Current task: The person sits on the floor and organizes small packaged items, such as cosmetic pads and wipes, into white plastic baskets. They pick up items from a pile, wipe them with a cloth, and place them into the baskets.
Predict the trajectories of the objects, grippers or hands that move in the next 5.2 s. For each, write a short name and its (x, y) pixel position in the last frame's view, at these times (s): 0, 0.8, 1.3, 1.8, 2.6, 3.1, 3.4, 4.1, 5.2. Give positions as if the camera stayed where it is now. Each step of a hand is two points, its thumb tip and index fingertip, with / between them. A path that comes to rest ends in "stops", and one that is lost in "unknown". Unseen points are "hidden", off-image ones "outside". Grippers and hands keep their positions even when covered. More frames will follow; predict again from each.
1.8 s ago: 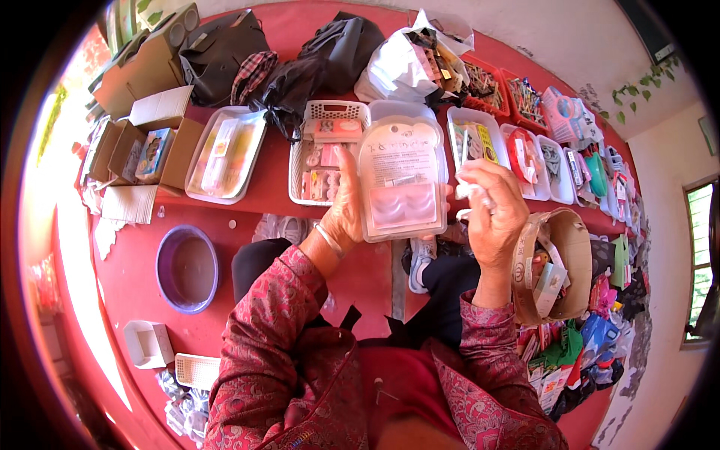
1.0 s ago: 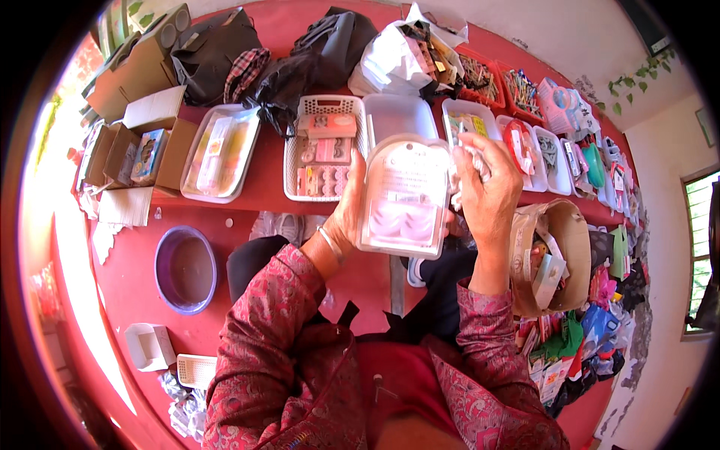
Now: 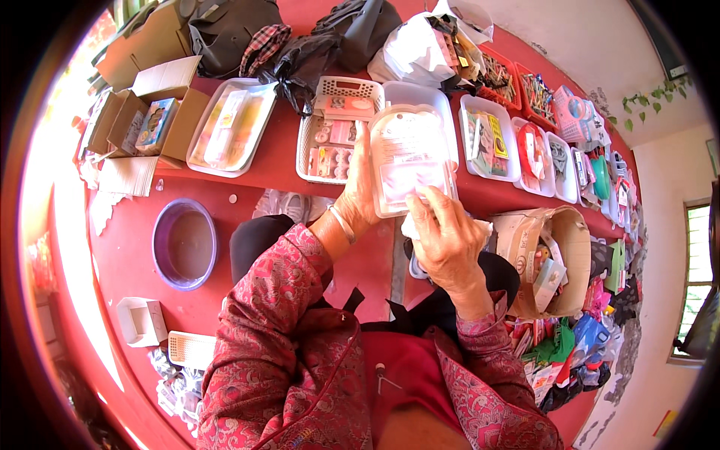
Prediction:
clear pink false-eyelash case: (411, 160) (412, 152) (424, 149) (433, 174) (368, 123) (336, 157) (345, 155) stops
crumpled white cloth: (419, 225) (459, 203) (457, 206) (505, 189) (417, 167) (360, 159) (365, 143) (479, 184) (503, 198)
white and teal false-eyelash box: hidden hidden hidden hidden hidden hidden hidden (476, 137) (511, 161)
left hand: (360, 120)/(427, 126) (359, 121)/(431, 129) (418, 159)/(425, 149) (429, 179)/(432, 170) (444, 245)/(440, 247) (422, 249)/(416, 242) (415, 257)/(409, 253) (422, 263)/(417, 256) (429, 256)/(423, 254)
right hand: (420, 220)/(419, 203) (449, 186)/(458, 174) (462, 171)/(459, 176) (514, 168)/(513, 170) (399, 133)/(395, 132) (360, 159)/(357, 149) (366, 147)/(365, 146) (473, 162)/(492, 163) (512, 172)/(511, 175)

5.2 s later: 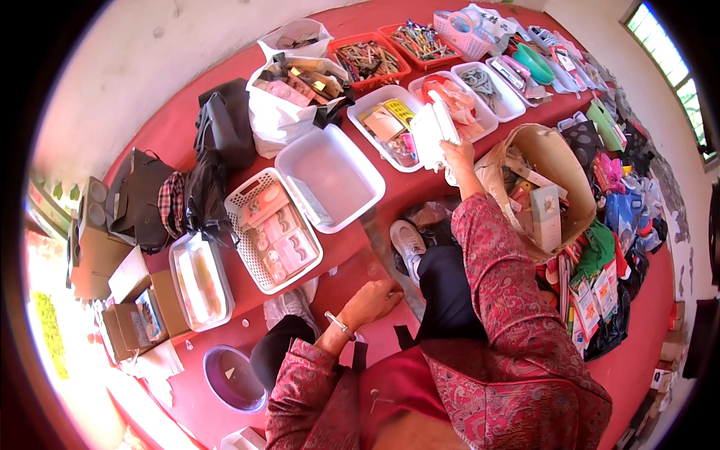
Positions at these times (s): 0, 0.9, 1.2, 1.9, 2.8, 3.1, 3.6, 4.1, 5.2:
crumpled white cloth: (450, 172) (447, 172) (457, 168) (398, 229) (355, 184) (381, 225) (392, 215) (373, 188) (343, 317)
white and teal false-eyelash box: (431, 135) (398, 141) (402, 145) (296, 213) (360, 245) (313, 225) (341, 245) (316, 238) (292, 254)
white and teal false-eyelash box: (443, 121) (413, 142) (411, 136) (414, 149) stops
left hand: (401, 294)/(398, 292) (398, 297)/(397, 296) (403, 295)/(401, 293) (292, 219)/(307, 201) (361, 267)/(357, 237) (316, 241)/(314, 221) (300, 238)/(310, 217) (271, 240)/(286, 215) (240, 253)/(286, 208)
right hand: (440, 142)/(443, 144) (416, 165)/(418, 162) (422, 158)/(424, 154) (351, 243)/(335, 226) (359, 171)/(360, 164) (347, 204)/(371, 209) (372, 220)/(375, 208) (368, 179)/(370, 175) (322, 323)/(314, 304)

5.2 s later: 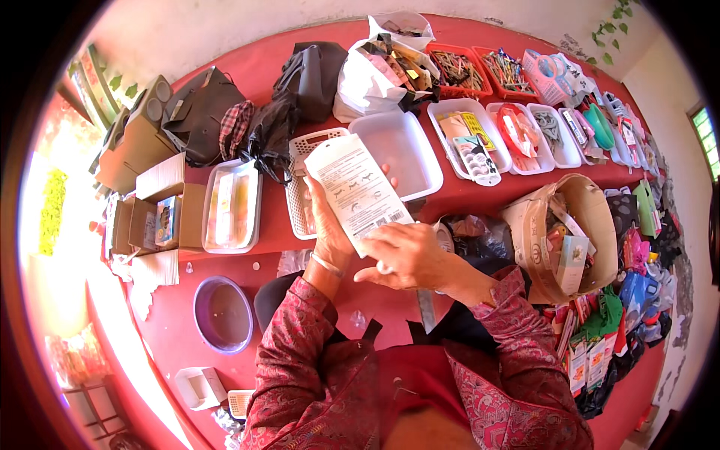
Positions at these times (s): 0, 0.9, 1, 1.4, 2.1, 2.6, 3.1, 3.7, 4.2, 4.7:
crumpled white cloth: (386, 265) (395, 186) (392, 178) (470, 186) (453, 215) (449, 158) (374, 201) (420, 165) (376, 213) (408, 226)
white and teal false-eyelash box: (358, 193) (399, 237) (401, 239) (391, 216) (396, 215) (401, 225) (391, 204) (394, 210) (354, 176) (353, 168)
left hand: (309, 175)/(365, 154) (381, 213)/(412, 217) (383, 217)/(412, 219) (388, 222)/(395, 189) (389, 235)/(392, 222) (391, 238)/(397, 226) (376, 208)/(388, 203) (382, 214)/(395, 206) (337, 185)/(364, 178) (339, 182)/(356, 164)
right hand: (363, 265)/(364, 243) (404, 166)/(403, 159) (401, 167)/(400, 159) (463, 143)/(461, 156) (433, 161)/(426, 171) (441, 140)/(437, 140) (387, 218)/(376, 169) (428, 159)/(423, 144) (372, 233)/(361, 224) (416, 185)/(404, 189)

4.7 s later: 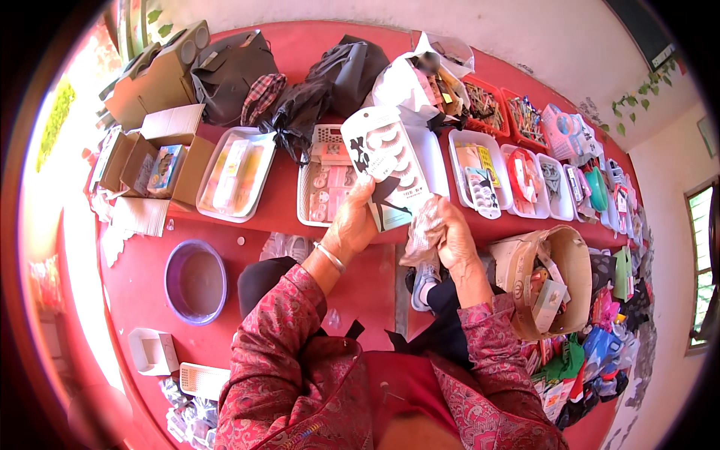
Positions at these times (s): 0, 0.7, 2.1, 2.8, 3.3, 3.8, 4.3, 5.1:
crumpled white cloth: (423, 234) (427, 230) (430, 240) (379, 213) (398, 192) (380, 191) (382, 195) (380, 197)
white and teal false-eyelash box: (387, 168) (387, 172) (394, 181) (345, 203) (340, 204) (338, 207) (341, 201) (338, 209)
left hand: (373, 176)/(389, 164) (364, 181)/(373, 174) (389, 206)/(379, 202) (419, 269)/(417, 259) (421, 285)/(418, 280) (417, 288)/(412, 285) (411, 297)/(404, 293) (393, 316)/(390, 305)
right hand: (441, 199)/(427, 200) (432, 199)/(430, 211) (430, 204)/(426, 200) (365, 201)/(371, 197) (359, 209)/(361, 187) (351, 221)/(341, 190) (351, 217)/(343, 180) (352, 217)/(338, 186)

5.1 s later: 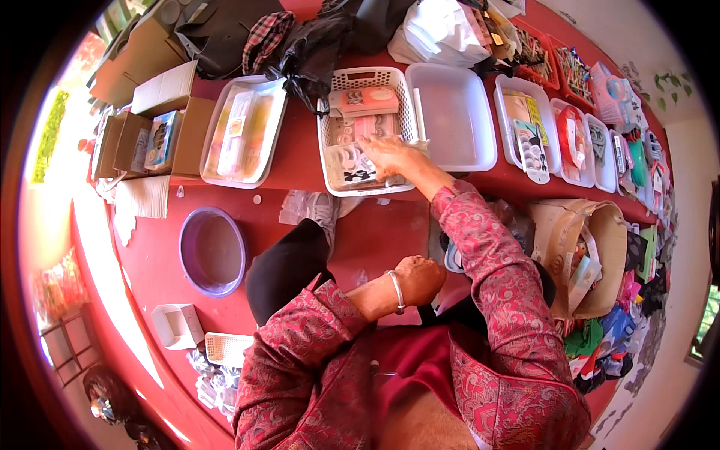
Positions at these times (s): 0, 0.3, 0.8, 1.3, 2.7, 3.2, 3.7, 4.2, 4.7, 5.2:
crumpled white cloth: (416, 148) (407, 145) (427, 153) (410, 148) (434, 134) (530, 186) (461, 132) (394, 143) (396, 155) (398, 174)
white and teal false-eyelash box: (366, 162) (364, 162) (365, 159) (360, 166) (368, 150) (368, 150) (368, 150) (359, 147) (368, 140) (368, 132)
left hand: (431, 294)/(428, 280) (422, 293)/(421, 283) (405, 249)/(398, 246) (389, 192)/(387, 184) (368, 187)/(372, 188) (447, 226)/(444, 213) (434, 274)/(430, 267) (431, 277)/(429, 265) (433, 270)/(430, 258) (413, 259)/(409, 249)
right hand: (383, 172)/(365, 136) (378, 173)/(360, 140) (387, 182)/(379, 133) (373, 161)/(362, 146) (426, 114)/(419, 114) (524, 162)/(539, 158) (444, 116)/(453, 118) (353, 166)/(344, 122) (386, 132)/(383, 131) (386, 144)/(384, 153)

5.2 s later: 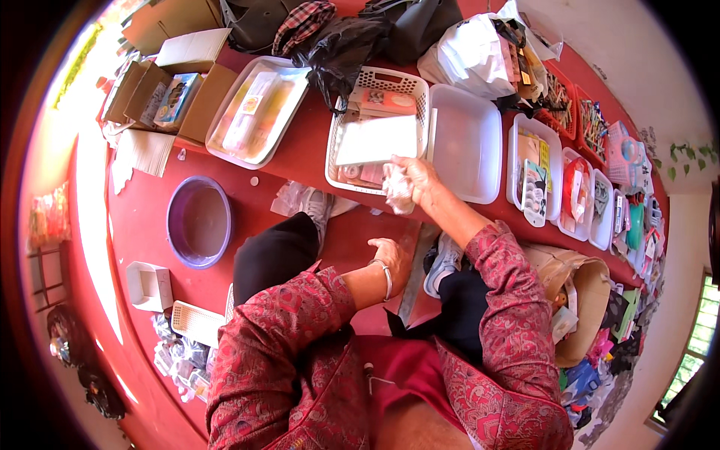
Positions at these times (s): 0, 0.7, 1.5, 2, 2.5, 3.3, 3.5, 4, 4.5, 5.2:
crumpled white cloth: (397, 188) (422, 158) (411, 148) (417, 140) (413, 154) (409, 152) (404, 153) (416, 142) (410, 147) (416, 163)
white and teal false-eyelash box: (377, 141) (372, 158) (366, 166) (367, 163) (363, 166) stops
left hand: (394, 275)/(391, 264) (406, 229)/(400, 220) (378, 192)/(385, 189) (374, 189)/(382, 195) (375, 190)/(384, 192) (345, 185)/(338, 182) (344, 194)/(314, 179) (334, 191)/(340, 190) (372, 202)/(370, 197) (362, 190)/(369, 191)
right hand: (392, 156)/(388, 165) (410, 139)/(407, 127) (378, 162)/(378, 162) (385, 166)/(377, 146) (371, 159)/(369, 148) (375, 169)/(365, 142) (369, 166)/(354, 140) (377, 141)/(377, 141) (376, 173)/(379, 156) (377, 182)/(380, 167)

